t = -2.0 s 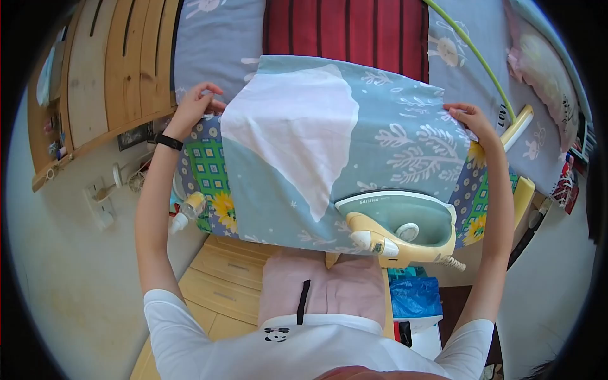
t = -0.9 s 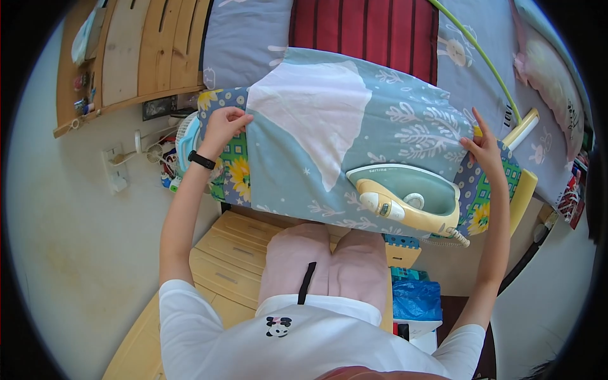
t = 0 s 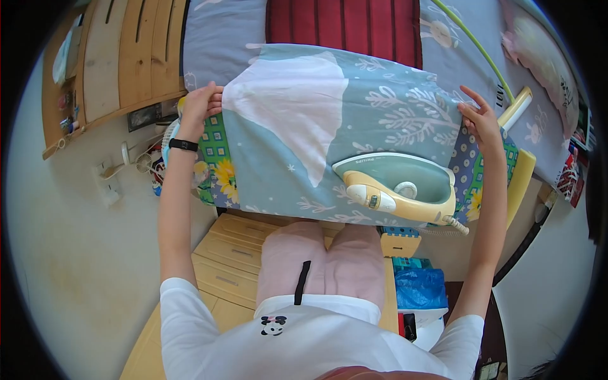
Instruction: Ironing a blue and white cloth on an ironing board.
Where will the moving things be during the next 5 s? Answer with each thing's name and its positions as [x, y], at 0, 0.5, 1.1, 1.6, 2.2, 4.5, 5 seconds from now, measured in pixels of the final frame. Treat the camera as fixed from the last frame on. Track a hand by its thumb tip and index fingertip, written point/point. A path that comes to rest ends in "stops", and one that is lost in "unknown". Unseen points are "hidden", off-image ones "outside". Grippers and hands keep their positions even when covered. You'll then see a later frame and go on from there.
blue and white patterned cloth: [337, 131] [347, 135] [340, 125] [313, 127] [343, 142] [337, 143] [337, 143]
yellow and green iron: [397, 188] [397, 188] [397, 188] [397, 188] [397, 188] [397, 188] [392, 173]
left hand: [218, 82]/[224, 90] [216, 72]/[221, 73] [209, 69]/[212, 60] [209, 71]/[211, 59] [212, 162]/[206, 150] outside [295, 198]/[282, 175]
right hand: [458, 104]/[460, 89] [455, 103]/[461, 92] [448, 92]/[451, 84] [482, 186]/[477, 188] [389, 220]/[390, 214] [436, 234]/[437, 228] [384, 187]/[397, 160]

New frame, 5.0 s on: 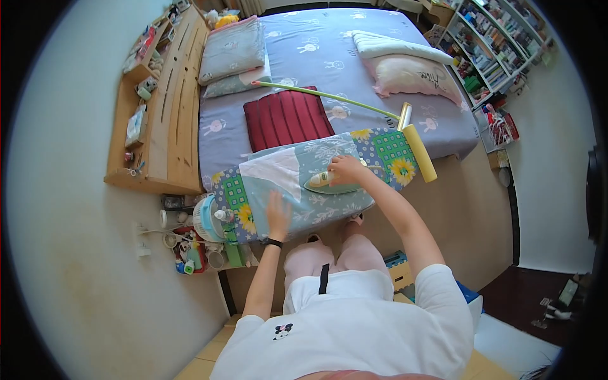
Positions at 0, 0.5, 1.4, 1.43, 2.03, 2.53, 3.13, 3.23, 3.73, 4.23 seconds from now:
yellow and green iron: [334, 179] [340, 171] [344, 192] [346, 193] [364, 179] stops
left hand: [288, 203]/[278, 190] [300, 228]/[284, 211] [266, 246]/[263, 249] [266, 246]/[263, 249] [263, 249]/[256, 251] [284, 231]/[269, 214] [288, 225]/[264, 225] [294, 220]/[267, 223] [286, 218]/[261, 221] [282, 219]/[259, 219]
right hand: [333, 187]/[333, 172] [334, 176]/[347, 171] [347, 197]/[358, 186] [347, 200]/[357, 190] [366, 186]/[375, 177] [363, 185]/[372, 178] [356, 184]/[366, 177] stops

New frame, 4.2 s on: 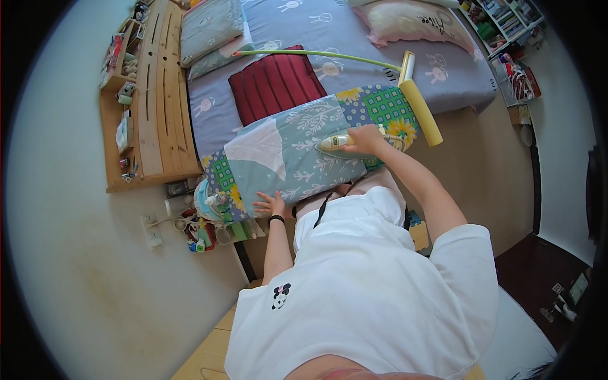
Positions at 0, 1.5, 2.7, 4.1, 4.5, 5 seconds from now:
yellow and green iron: [350, 142] [349, 142] hidden [377, 117] [363, 122] [348, 128]

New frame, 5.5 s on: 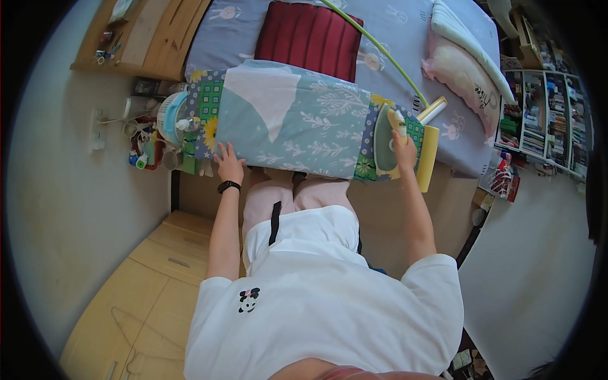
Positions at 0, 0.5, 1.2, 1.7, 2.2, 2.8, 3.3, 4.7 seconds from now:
yellow and green iron: [391, 135] [319, 137] [261, 130] [262, 128] [261, 124] [261, 123] [252, 129] [251, 133]
left hand: [242, 162]/[228, 144] [222, 149]/[211, 142] [230, 157]/[227, 162] [231, 155]/[229, 158] stops
right hand: [393, 132]/[400, 141] [319, 145]/[336, 143] [255, 138]/[272, 129] [257, 139]/[272, 129] [254, 126]/[273, 121] [254, 125]/[274, 122] [245, 135]/[263, 127] [243, 143]/[261, 130]

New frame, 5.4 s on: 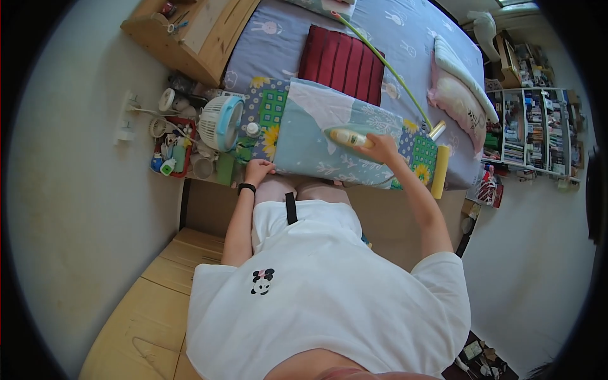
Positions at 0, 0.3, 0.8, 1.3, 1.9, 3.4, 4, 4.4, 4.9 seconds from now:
blue and white patterned cloth: [337, 133] [339, 132] [341, 131] [340, 130] [339, 132] [335, 141] [321, 133] [326, 134] [335, 136]
yellow and green iron: [359, 143] [346, 158] [349, 158] [351, 158] [360, 150] [357, 146] [353, 142] [347, 154] [350, 152]
left hand: [273, 165]/[273, 166] [273, 168]/[272, 169] [270, 168]/[269, 170] [271, 168]/[270, 169] [270, 167]/[270, 169] [259, 167]/[257, 169] [246, 162]/[242, 166] [251, 164]/[245, 168] [262, 164]/[253, 167]
right hand: [357, 149]/[368, 143] [346, 168]/[356, 159] [347, 169]/[357, 158] [350, 168]/[358, 157] [358, 160]/[369, 154] [354, 148]/[363, 150] [339, 137]/[347, 141] [335, 158]/[340, 152] [341, 160]/[348, 152]

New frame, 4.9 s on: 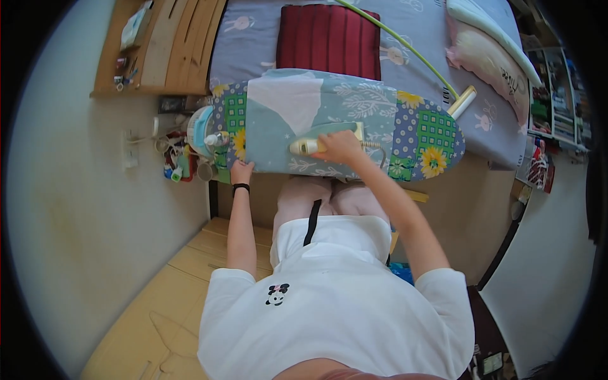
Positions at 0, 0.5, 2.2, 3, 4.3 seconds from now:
yellow and green iron: [327, 142] [385, 115] [322, 124] [290, 89] [375, 91]
left hand: [253, 163]/[245, 166] [257, 161]/[250, 161] [292, 169]/[276, 146] [295, 171]/[281, 147] [307, 173]/[293, 138]
right hand: [314, 154]/[327, 142] [382, 118]/[397, 122] [319, 136]/[336, 126] [281, 93]/[305, 90] [370, 88]/[388, 95]

